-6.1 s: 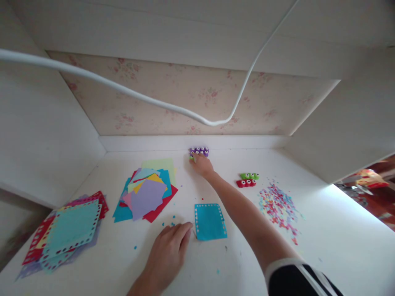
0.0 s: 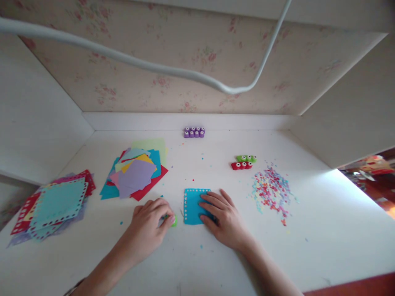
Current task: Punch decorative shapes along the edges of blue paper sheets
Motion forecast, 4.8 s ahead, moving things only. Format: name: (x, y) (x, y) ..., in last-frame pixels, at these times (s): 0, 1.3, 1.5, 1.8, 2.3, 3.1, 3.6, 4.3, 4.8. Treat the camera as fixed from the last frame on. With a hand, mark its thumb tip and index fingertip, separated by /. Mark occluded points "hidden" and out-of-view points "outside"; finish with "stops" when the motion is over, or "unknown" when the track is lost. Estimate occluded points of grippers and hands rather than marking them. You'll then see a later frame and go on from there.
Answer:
blue paper sheet with punched edges: (198, 206) (198, 206) (198, 206) (198, 206) (198, 206) (198, 206) (205, 205) (201, 199) (201, 200)
green craft punch: (174, 221) (235, 154) (232, 157) hidden hidden (232, 158) stops
purple craft punch: (202, 134) (202, 134) (202, 134) (202, 134) (201, 134) (175, 211) (177, 208) stops
left hand: (173, 214)/(173, 220) (176, 217)/(180, 206) (175, 216)/(181, 209) (172, 219)/(182, 218) (176, 242)/(189, 242) (175, 216)/(178, 201) (175, 212)/(179, 204) (176, 209)/(176, 201) (177, 210)/(177, 201)
right hand: (203, 216)/(198, 206) (236, 152)/(236, 152) (235, 155)/(235, 156) (227, 150)/(229, 147) (195, 135)/(198, 132) (178, 215)/(171, 201) (208, 201)/(210, 194) (208, 194)/(210, 196) (207, 196)/(209, 197)

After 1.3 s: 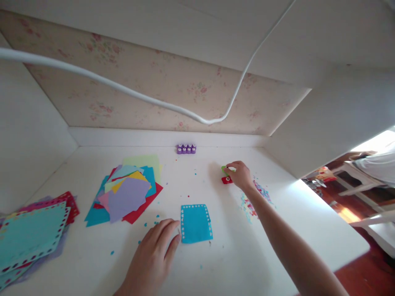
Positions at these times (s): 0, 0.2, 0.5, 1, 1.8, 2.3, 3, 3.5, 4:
blue paper sheet with punched edges: (196, 224) (196, 224) (196, 224) (196, 224) (196, 224) (201, 221) (199, 215) stops
purple craft punch: (194, 150) (194, 150) (194, 150) (193, 151) (173, 230) (175, 227) (175, 224) stops
left hand: (178, 236)/(180, 224) (177, 235)/(182, 228) (173, 239)/(183, 237) (176, 266)/(190, 264) (174, 237)/(176, 219) (174, 232)/(177, 222) (175, 229)/(174, 219) stops
right hand: (226, 168)/(225, 167) (225, 170)/(224, 171) (217, 166)/(219, 163) (188, 152)/(190, 149) (179, 234)/(171, 220) (204, 217)/(205, 210) (206, 209)/(207, 211) (206, 211)/(206, 213) (206, 213)/(206, 214)

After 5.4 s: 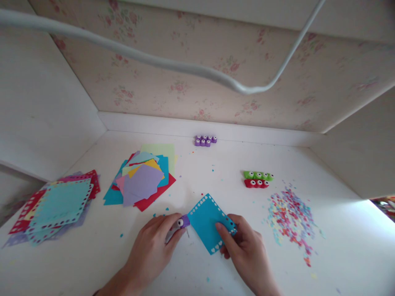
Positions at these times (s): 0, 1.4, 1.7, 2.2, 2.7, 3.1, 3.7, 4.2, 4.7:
blue paper sheet with punched edges: (210, 224) (207, 228) (207, 229) (203, 238) stops
purple craft punch: (183, 222) (186, 223) (185, 224) (185, 225) (186, 225) (186, 224) (186, 225) (181, 227) (167, 226)
left hand: (183, 228)/(183, 217) (185, 229)/(185, 219) (186, 230)/(187, 220) (184, 229)/(185, 219) (183, 229)/(185, 219) (184, 231)/(185, 217) (187, 219)/(186, 227) (183, 221)/(181, 227) (168, 230)/(169, 217)
right hand: (219, 223)/(220, 225) (215, 230)/(215, 229) (212, 231)/(219, 213) (207, 242)/(199, 224) (207, 244)/(201, 225) (207, 243)/(201, 226) (207, 245)/(200, 230) (206, 249)/(200, 230) (207, 249)/(201, 231)

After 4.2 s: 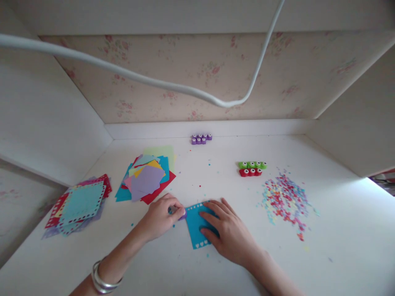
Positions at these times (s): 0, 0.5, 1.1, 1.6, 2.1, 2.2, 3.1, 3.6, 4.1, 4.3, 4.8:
blue paper sheet with punched edges: (202, 224) (202, 224) (202, 224) (204, 223) (205, 222) (203, 215) (193, 202) (189, 205) (199, 204) (205, 203) (199, 201)
purple craft punch: (182, 214) (169, 213) (197, 229) (266, 157) (259, 159) stops
purple craft punch: (204, 141) (204, 141) (204, 141) (204, 141) (204, 141) (204, 141) (205, 144) (180, 205) (174, 212) (177, 209) (179, 208)
left hand: (183, 209)/(182, 214) (171, 217)/(172, 207) (198, 232)/(198, 213) (191, 235)/(196, 230) (199, 251)/(203, 249) (200, 249)/(204, 240) (201, 244)/(203, 233) (178, 214)/(178, 199) (177, 213)/(178, 206) (178, 213)/(178, 205) (180, 213)/(180, 206)
right hand: (204, 229)/(198, 215) (205, 229)/(199, 216) (203, 233)/(195, 230) (267, 152)/(268, 152) (261, 154)/(264, 153) (259, 153)/(263, 151) (201, 143)/(203, 141) (181, 208)/(181, 190) (204, 203)/(206, 187) (211, 201)/(212, 195) (207, 198)/(215, 201)

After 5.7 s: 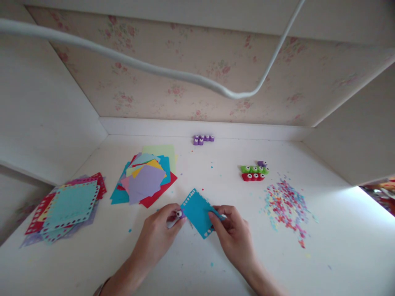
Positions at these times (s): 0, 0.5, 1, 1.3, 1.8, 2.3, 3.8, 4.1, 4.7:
blue paper sheet with punched edges: (201, 214) (202, 208) (202, 209) (201, 210) (202, 212) (201, 213) (200, 222) stops
left hand: (182, 218)/(181, 210) (184, 218)/(184, 211) (184, 219)/(184, 211) (184, 219)/(184, 212) (183, 218)/(184, 211) (185, 219)/(187, 212) (183, 214)/(184, 206) (183, 217)/(184, 206) (185, 207)/(185, 215)
right hand: (212, 214)/(216, 215) (214, 209)/(219, 212) (214, 210)/(218, 212) (213, 210)/(218, 212) (209, 216)/(214, 214) (204, 219)/(207, 211) (205, 231)/(200, 214) stops

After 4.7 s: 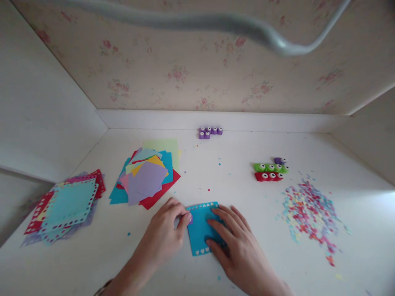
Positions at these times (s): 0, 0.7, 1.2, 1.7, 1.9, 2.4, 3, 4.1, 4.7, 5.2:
blue paper sheet with punched edges: (205, 228) (205, 228) (205, 228) (208, 224) (207, 215) (207, 214) (212, 216) (214, 223) (224, 215) (216, 220)
purple craft punch: (188, 218) (169, 221) (202, 242) (283, 160) (279, 159) (276, 160) (273, 161) stops
purple craft punch: (207, 136) (207, 136) (207, 136) (207, 136) (207, 136) (207, 136) (208, 136) (189, 219) (191, 220) (192, 221)
left hand: (188, 211)/(188, 221) (169, 225)/(172, 215) (200, 247)/(201, 224) (202, 259)/(205, 260) (204, 259)/(210, 251) (202, 256)/(208, 253) (196, 251)/(210, 247) (187, 224)/(191, 214) (189, 225)/(191, 214) (190, 228)/(193, 216)
right hand: (212, 239)/(206, 222) (214, 242)/(208, 226) (209, 253)/(196, 243) (281, 159)/(280, 160) (279, 154)/(279, 155) (262, 149)/(263, 147) (204, 136)/(207, 133) (220, 225)/(216, 208) (227, 214)/(231, 198) (219, 218)/(225, 196)

